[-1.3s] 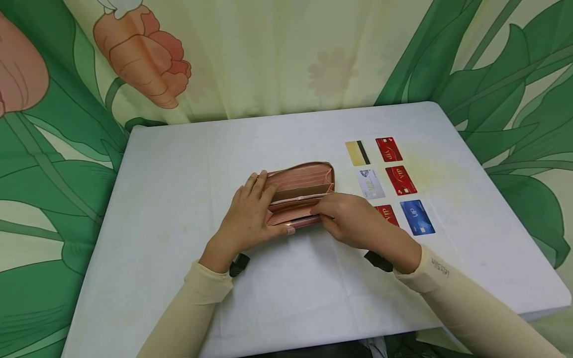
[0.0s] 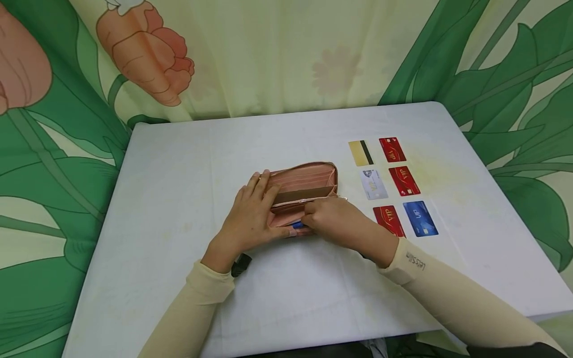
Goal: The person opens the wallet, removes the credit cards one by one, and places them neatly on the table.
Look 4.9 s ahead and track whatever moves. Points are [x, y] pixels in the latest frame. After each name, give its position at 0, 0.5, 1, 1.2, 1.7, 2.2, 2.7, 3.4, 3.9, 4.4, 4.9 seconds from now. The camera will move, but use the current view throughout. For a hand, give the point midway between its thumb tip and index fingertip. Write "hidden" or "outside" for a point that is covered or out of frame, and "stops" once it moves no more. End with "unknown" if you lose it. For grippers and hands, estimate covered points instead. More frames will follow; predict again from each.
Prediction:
blue card with gray magnetic stripe: [304, 225] [303, 215] [306, 215] [308, 212] [327, 205] [366, 206] [405, 221] [417, 250] [413, 262] [411, 268] [411, 270]
right hand: [310, 227] [309, 215] [311, 211] [315, 208] [334, 203] [379, 204] [420, 214] [430, 238] [423, 252] [423, 257] [423, 259]

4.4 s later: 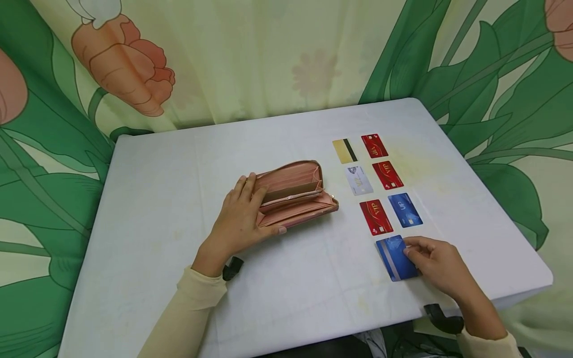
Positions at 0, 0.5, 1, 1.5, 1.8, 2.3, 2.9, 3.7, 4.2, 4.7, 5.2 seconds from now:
pink zip-around wallet: [292, 196] [292, 196] [292, 196] [292, 197] [292, 197] [292, 197] [291, 197] [284, 198] [280, 198] stops
right hand: [408, 247] [409, 249] [415, 245] [424, 235] [423, 216] [378, 191] [315, 191] [289, 197] [289, 198] [289, 196] [291, 194]

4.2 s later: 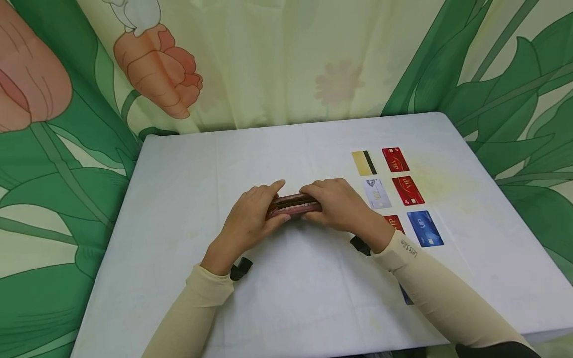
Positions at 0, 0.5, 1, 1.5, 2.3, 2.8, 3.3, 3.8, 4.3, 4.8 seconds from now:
pink zip-around wallet: [296, 205] [291, 208] [292, 206] [292, 206] [307, 203] [309, 202] [305, 199] [305, 204] stops
left hand: [288, 201] [271, 210] [267, 215] [277, 211] [285, 206] [292, 203] [284, 198] stops
right hand: [305, 206] [306, 204] [307, 202] [306, 204] [338, 204] [339, 205] [339, 204] [345, 215] [345, 216] [340, 212]

